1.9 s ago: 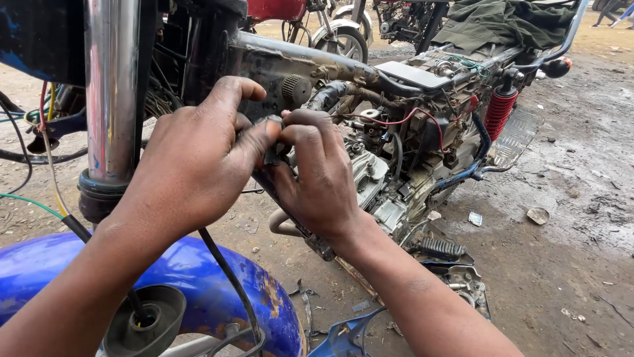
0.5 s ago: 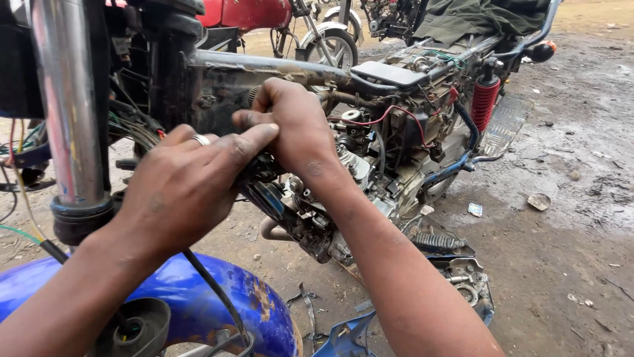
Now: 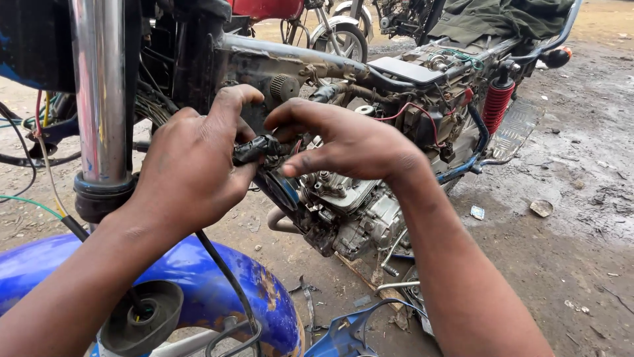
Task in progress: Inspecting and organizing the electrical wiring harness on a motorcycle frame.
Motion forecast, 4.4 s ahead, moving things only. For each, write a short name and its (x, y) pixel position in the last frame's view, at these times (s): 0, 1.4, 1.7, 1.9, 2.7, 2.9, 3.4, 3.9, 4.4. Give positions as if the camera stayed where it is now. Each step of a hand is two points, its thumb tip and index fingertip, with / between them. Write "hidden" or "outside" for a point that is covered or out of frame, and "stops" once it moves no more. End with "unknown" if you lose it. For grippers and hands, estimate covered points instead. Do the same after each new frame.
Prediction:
black-wrapped wiring harness: (256, 149) (266, 159) (278, 158) (268, 159) (260, 142) (263, 141) (251, 145) (241, 149) (245, 153)
black tape strip: (277, 147) (265, 107) (269, 106) (280, 129) (277, 144) (276, 148) (285, 190) (283, 109) (277, 141)
left hand: (251, 163)/(257, 97) (255, 188)/(268, 115) (242, 171)/(281, 116) (241, 181)/(266, 114) (239, 167)/(271, 98) (244, 162)/(261, 85) (229, 185)/(247, 120) (205, 160)/(219, 92) (231, 174)/(234, 89)
right hand: (284, 176)/(266, 126) (253, 103)/(263, 104) (262, 73)/(265, 94) (292, 60)/(291, 80) (262, 152)/(307, 179) (253, 168)/(278, 195) (268, 137)/(259, 162) (274, 87)/(279, 92) (278, 109)/(291, 134)

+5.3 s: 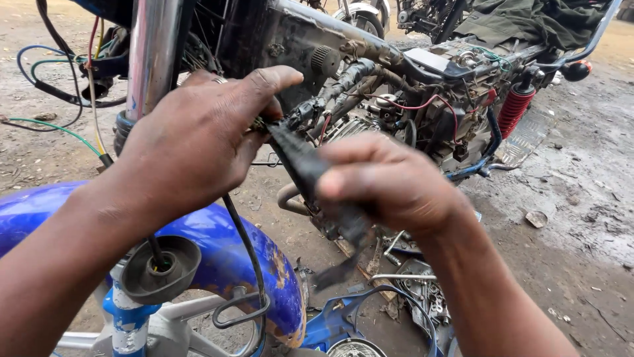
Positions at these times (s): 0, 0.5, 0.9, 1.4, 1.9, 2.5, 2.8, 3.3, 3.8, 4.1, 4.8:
black-wrapped wiring harness: (297, 116) (294, 116) (288, 119) (286, 120) (299, 121) (293, 99) (305, 93) (285, 107) (285, 114) (284, 113) (299, 118)
black tape strip: (332, 198) (340, 95) (331, 75) (279, 143) (312, 181) (399, 70) (304, 51) (296, 138) (299, 140) (360, 126) (414, 51)
left hand: (254, 135)/(296, 76) (254, 134)/(295, 83) (265, 140)/(282, 76) (268, 150)/(288, 68) (274, 143)/(296, 85) (245, 135)/(278, 85) (253, 140)/(297, 87) (267, 139)/(282, 47) (251, 134)/(292, 60) (267, 148)/(288, 53) (270, 147)/(293, 90)
right hand: (320, 190)/(325, 202) (328, 53)/(326, 61) (379, 55)/(367, 57) (281, 156)/(287, 144) (330, 183)/(328, 172) (362, 47)/(372, 51) (412, 16)/(427, 9) (304, 139)/(296, 128) (311, 142)/(326, 152) (380, 86)/(374, 108) (437, 4)/(419, 2)

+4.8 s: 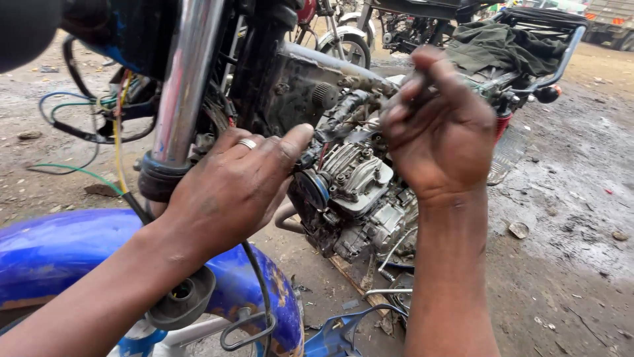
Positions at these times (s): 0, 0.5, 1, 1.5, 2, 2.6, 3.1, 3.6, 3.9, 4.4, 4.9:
black-wrapped wiring harness: (311, 151) (299, 132) (303, 140) (298, 138) (312, 147) (302, 143) (286, 137) (307, 154) (312, 161) (302, 168) (299, 166)
black tape strip: (414, 99) (332, 128) (325, 125) (337, 118) (385, 128) (359, 125) (289, 124) (303, 117) (304, 94) (310, 128) (315, 178)
left hand: (283, 176)/(308, 127) (261, 160)/(283, 99) (274, 173)/(304, 73) (271, 164)/(303, 80) (297, 171)/(312, 123) (280, 121)/(291, 112) (277, 141)/(289, 115) (283, 127)/(287, 111) (277, 97)/(284, 60) (309, 192)/(302, 118) (276, 181)/(297, 148)
right hand: (432, 63)/(418, 61) (314, 195)/(295, 151) (292, 170)/(309, 156) (284, 174)/(301, 160) (430, 114)/(434, 102) (414, 145)/(417, 134) (296, 132)/(301, 106) (319, 139)/(323, 84) (322, 120)/(327, 88) (323, 110)/(330, 88) (307, 138)/(299, 136)

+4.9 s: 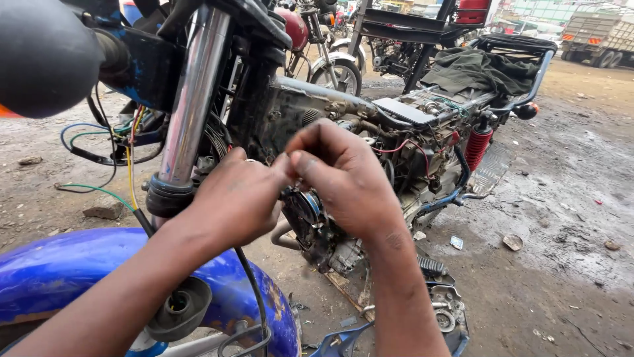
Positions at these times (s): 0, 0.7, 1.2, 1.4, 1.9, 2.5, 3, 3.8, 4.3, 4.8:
black-wrapped wiring harness: (291, 184) (303, 156) (306, 164) (306, 166) (309, 171) (318, 163) (302, 167) (307, 186) (310, 172) (305, 176)
black tape strip: (302, 193) (287, 177) (297, 207) (325, 204) (329, 189) (402, 152) (310, 137) (296, 153) (329, 137) (322, 154)
left hand: (271, 198)/(289, 169) (284, 148)/(302, 112) (293, 149)/(311, 124) (285, 147)/(309, 124) (285, 168)/(310, 150) (313, 170)/(310, 165) (270, 129)/(277, 112) (275, 140)/(283, 125) (287, 178)/(298, 143) (285, 210)/(292, 169)
right hand: (295, 160)/(288, 158) (281, 186)/(275, 180) (298, 187)/(288, 201) (325, 201)/(342, 209) (342, 199)/(356, 204) (435, 153)/(426, 108) (337, 156)/(342, 153) (304, 200)/(314, 181) (336, 154)/(352, 110) (341, 164)/(352, 151)

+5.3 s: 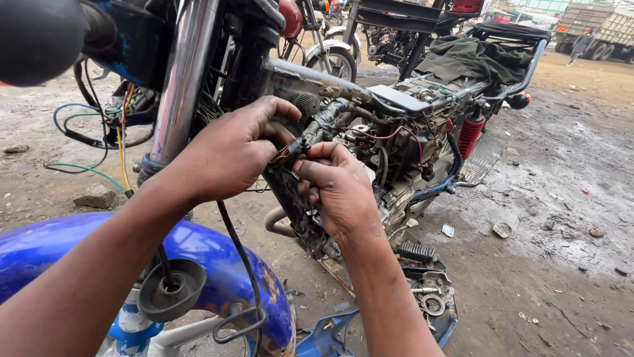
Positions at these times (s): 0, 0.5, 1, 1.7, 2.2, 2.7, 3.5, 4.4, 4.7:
black-wrapped wiring harness: (299, 147) (304, 148) (302, 151) (299, 152) (314, 150) (296, 150) (295, 166) stops
black tape strip: (315, 134) (300, 160) (338, 183) (480, 187) (340, 133) (283, 202) (293, 235) (322, 173) (320, 197)
left hand: (263, 149)/(299, 118) (276, 158)/(302, 132) (280, 159)/(301, 147) (284, 142)/(294, 133) (308, 161)/(313, 148) (280, 134)/(292, 128) (280, 128)/(287, 119) (298, 90)/(317, 89) (275, 133)/(292, 120)
right hand: (293, 164)/(311, 151) (290, 170)/(299, 157) (344, 153)/(342, 137) (528, 189)/(555, 184) (360, 131)/(360, 113) (305, 141)/(297, 175) (304, 159)/(314, 174) (303, 160)/(313, 172) (310, 158)/(307, 171)

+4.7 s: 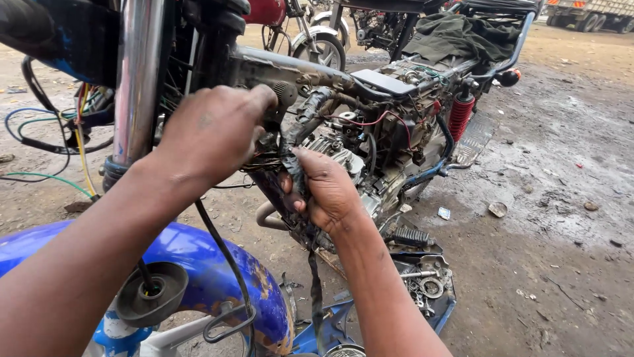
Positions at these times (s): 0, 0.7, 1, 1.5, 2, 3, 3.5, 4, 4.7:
black-wrapped wiring harness: (272, 161) (274, 153) (273, 150) (269, 149) (280, 144) (290, 139) (291, 149) (291, 142) (285, 134)
black tape strip: (300, 188) (306, 200) (357, 163) (280, 106) (223, 99) (285, 182) (365, 191) (284, 264) (258, 255)
left hand: (247, 124)/(265, 110) (263, 142)/(270, 122) (258, 144)/(256, 112) (253, 170)/(269, 161) (249, 157)/(269, 136) (267, 157)/(288, 123) (282, 162)/(289, 130) (279, 154)/(289, 120) (259, 134)/(273, 118)
right hand: (286, 148)/(284, 162) (290, 138)/(294, 163) (380, 103)/(382, 125) (254, 34)/(259, 44) (240, 38)/(255, 33) (285, 175)/(306, 204) (383, 214)/(418, 210) (261, 333)/(286, 329) (313, 133)/(302, 105)

